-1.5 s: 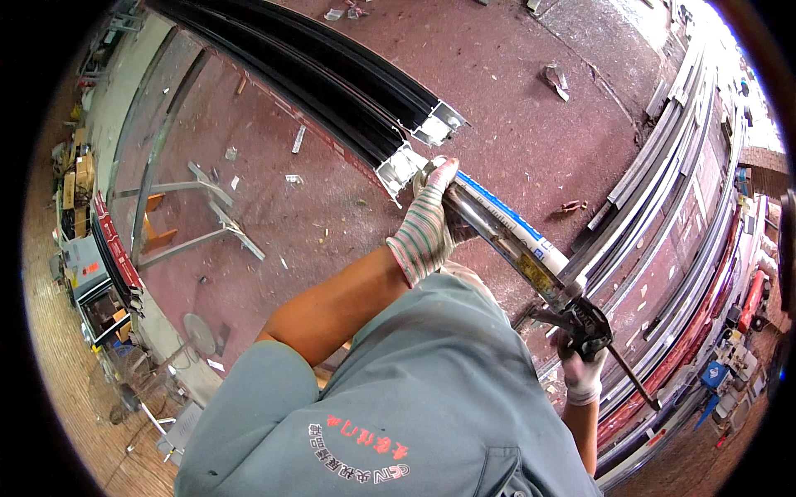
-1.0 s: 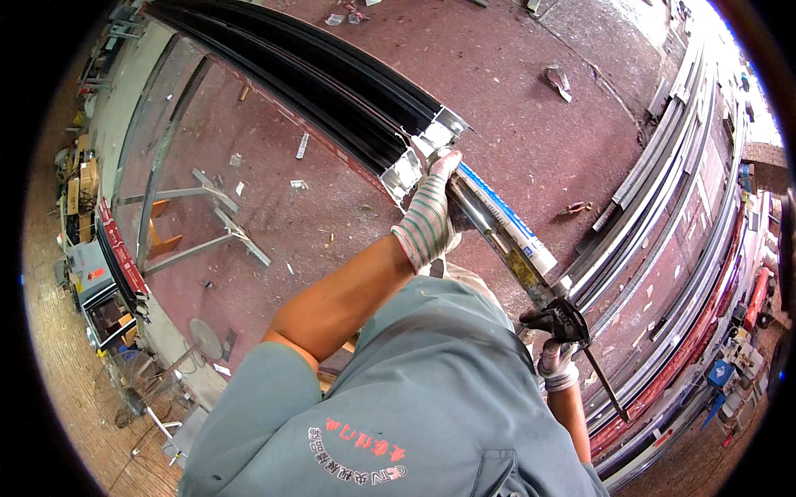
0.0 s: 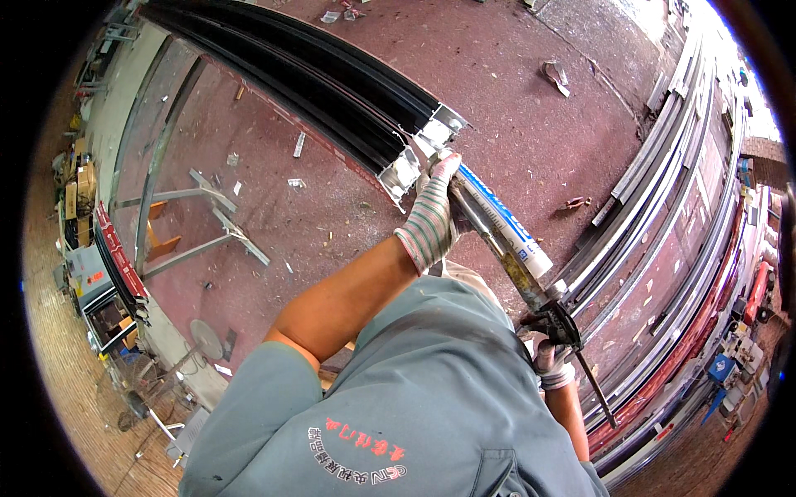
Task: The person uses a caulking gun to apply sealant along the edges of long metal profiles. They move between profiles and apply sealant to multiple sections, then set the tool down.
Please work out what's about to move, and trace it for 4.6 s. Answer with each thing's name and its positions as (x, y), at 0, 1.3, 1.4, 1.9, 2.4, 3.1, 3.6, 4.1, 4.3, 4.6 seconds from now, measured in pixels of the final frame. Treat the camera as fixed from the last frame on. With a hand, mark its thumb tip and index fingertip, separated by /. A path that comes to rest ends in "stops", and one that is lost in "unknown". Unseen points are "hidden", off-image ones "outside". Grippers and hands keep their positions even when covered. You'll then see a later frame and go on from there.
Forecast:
caulking gun with blue and white sealant tube: (510, 250) (514, 252) (516, 253) (520, 251) (520, 252) (528, 248) (522, 237) (542, 223) (541, 222) (533, 226)
left hand: (453, 155)/(456, 162) (460, 161)/(461, 167) (463, 163)/(464, 171) (469, 164)/(470, 172) (470, 165)/(469, 171) (474, 161)/(477, 174) (461, 143)/(467, 156) (484, 124)/(489, 145) (483, 120)/(491, 142) (476, 129)/(483, 150)
right hand: (543, 342)/(532, 320) (543, 338)/(530, 321) (544, 340)/(530, 322) (549, 342)/(533, 316) (552, 342)/(534, 316) (560, 339)/(535, 324) (559, 334)/(531, 315) (573, 329)/(549, 299) (571, 330)/(546, 299) (569, 333)/(542, 304)

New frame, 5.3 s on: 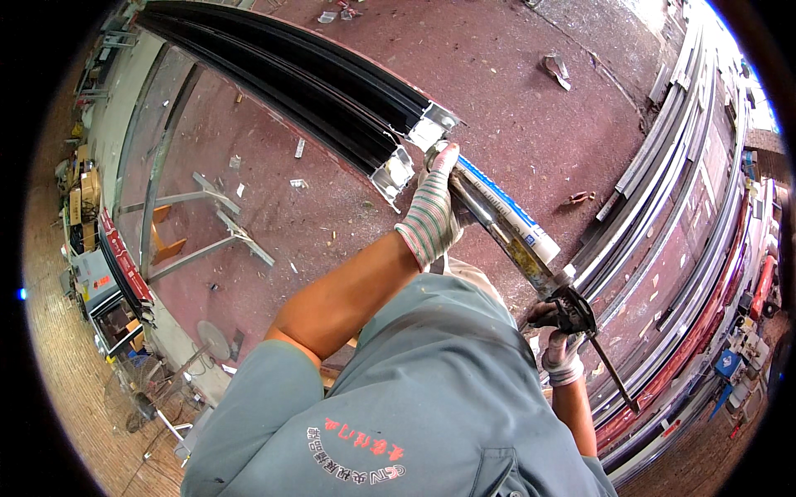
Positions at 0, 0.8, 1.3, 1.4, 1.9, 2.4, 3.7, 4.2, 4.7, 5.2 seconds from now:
caulking gun with blue and white sealant tube: (517, 236) (539, 212) (545, 216) (545, 216) (548, 218) (551, 222) (547, 227) (533, 233) (544, 226) (539, 237)
left hand: (451, 143)/(458, 157) (481, 113)/(485, 135) (492, 122)/(492, 141) (495, 124)/(491, 140) (495, 127)/(494, 146) (505, 133)/(505, 156) (494, 141)/(495, 165) (476, 153)/(479, 173) (489, 143)/(489, 163) (486, 154)/(486, 173)
right hand: (559, 339)/(535, 314) (579, 325)/(544, 290) (581, 324)/(549, 292) (582, 323)/(549, 293) (584, 324)/(548, 301) (586, 322)/(553, 299) (584, 326)/(553, 308) (576, 332)/(549, 312) (583, 328)/(550, 315) (581, 328)/(563, 320)

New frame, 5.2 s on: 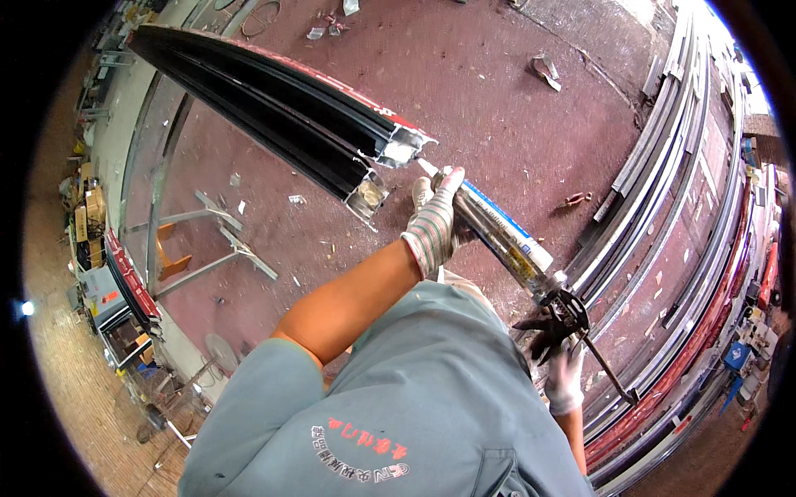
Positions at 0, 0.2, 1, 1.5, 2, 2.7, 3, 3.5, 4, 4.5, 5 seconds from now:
caulking gun with blue and white sealant tube: (512, 248) (539, 250) (650, 48) hidden hidden hidden hidden hidden hidden hidden hidden
left hand: (456, 169)/(460, 186) (478, 171)/(481, 184) (625, 6)/(625, 24) unknown
right hand: (557, 338)/(543, 329) (603, 352)/(576, 336) (693, 116)/(693, 94) unknown

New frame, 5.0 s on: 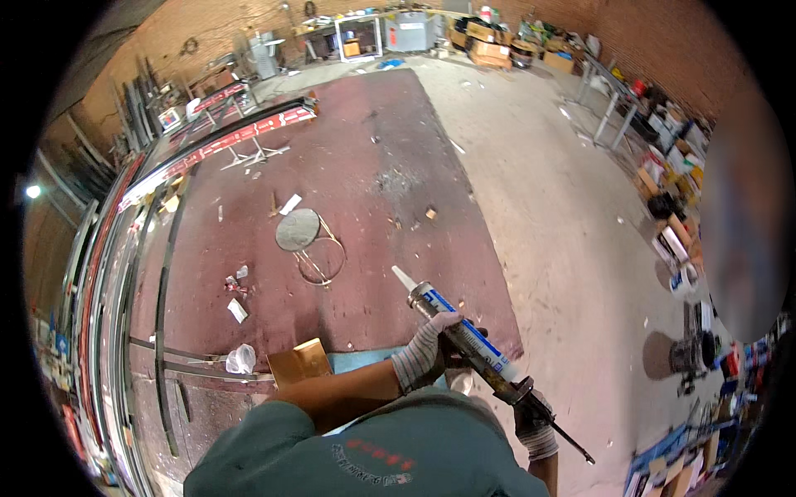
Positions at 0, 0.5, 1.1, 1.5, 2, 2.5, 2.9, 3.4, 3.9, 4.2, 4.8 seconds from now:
caulking gun with blue and white sealant tube: (478, 352) (462, 190) (403, 101) (362, 94) (360, 75) (349, 82) (339, 80) stops
left hand: (457, 314)/(475, 327) (426, 168)/(445, 184) (375, 90)/(392, 102) (339, 91)/(352, 97) (333, 79)/(343, 82) (324, 97)/(334, 103) (319, 97)/(327, 103) (318, 96)/(323, 104) (319, 98)/(326, 105) (319, 98)/(327, 103) (318, 94)/(332, 99)
right hand: (513, 407)/(512, 396) (515, 205)/(498, 222) (434, 107)/(430, 121) (376, 85)/(371, 97) (392, 64)/(390, 72) (375, 66)/(372, 73) (357, 58)/(361, 70) (354, 58)/(360, 67) (358, 60)/(363, 69) stops

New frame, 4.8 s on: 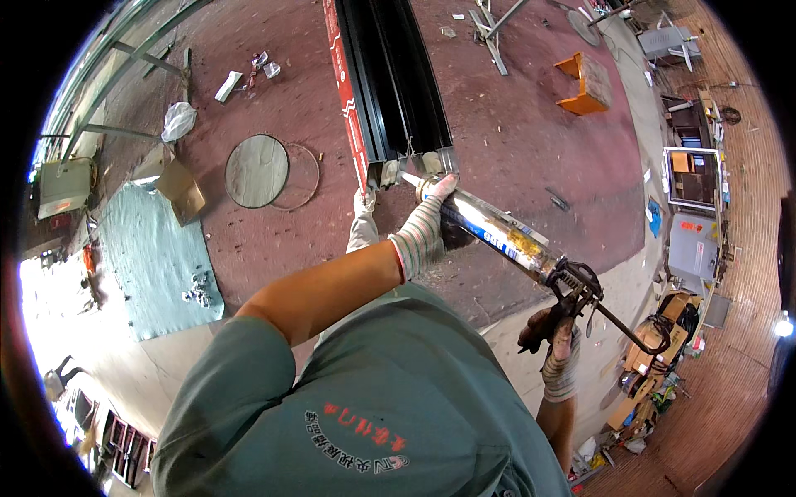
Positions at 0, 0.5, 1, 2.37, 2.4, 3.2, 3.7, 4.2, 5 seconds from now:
caulking gun with blue and white sealant tube: (507, 237) (505, 244) (502, 250) (430, 289) (430, 290) (440, 291) (463, 282) stops
left hand: (455, 173)/(459, 205) (453, 180)/(452, 204) (452, 186)/(453, 211) (447, 210)/(440, 231) (448, 211)/(441, 232) (453, 215)/(444, 237) (478, 202)/(469, 227) stops
right hand: (572, 322)/(538, 321) (556, 322)/(533, 320) (549, 330)/(526, 325) (401, 366)/(405, 355) (399, 366)/(403, 356) (411, 369)/(408, 354) (424, 371)/(432, 354) (435, 374)/(440, 356) (457, 398)/(437, 364)

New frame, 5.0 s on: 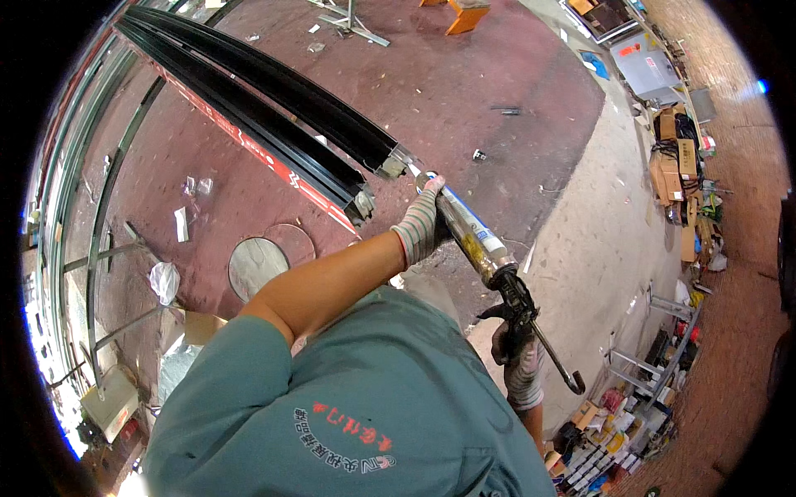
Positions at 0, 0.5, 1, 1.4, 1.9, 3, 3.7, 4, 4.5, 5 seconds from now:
caulking gun with blue and white sealant tube: (479, 241) (497, 239) (473, 236) (467, 233) (460, 236) (471, 225) (470, 223) (465, 234) (463, 241) (465, 253)
left hand: (441, 174)/(450, 197) (449, 184)/(462, 204) (408, 201)/(416, 216) (403, 200)/(411, 210) (400, 204)/(406, 213) (402, 192)/(410, 203) (404, 191)/(412, 202) (403, 200)/(408, 211) (398, 212)/(407, 218) (401, 228)/(405, 228)
right hand: (532, 335)/(502, 319) (543, 306)/(520, 289) (540, 281)/(509, 269) (533, 276)/(508, 266) (520, 279)/(509, 267) (534, 276)/(518, 259) (533, 274)/(521, 263) (529, 277)/(517, 270) (532, 285)/(518, 272) (532, 293)/(521, 279)

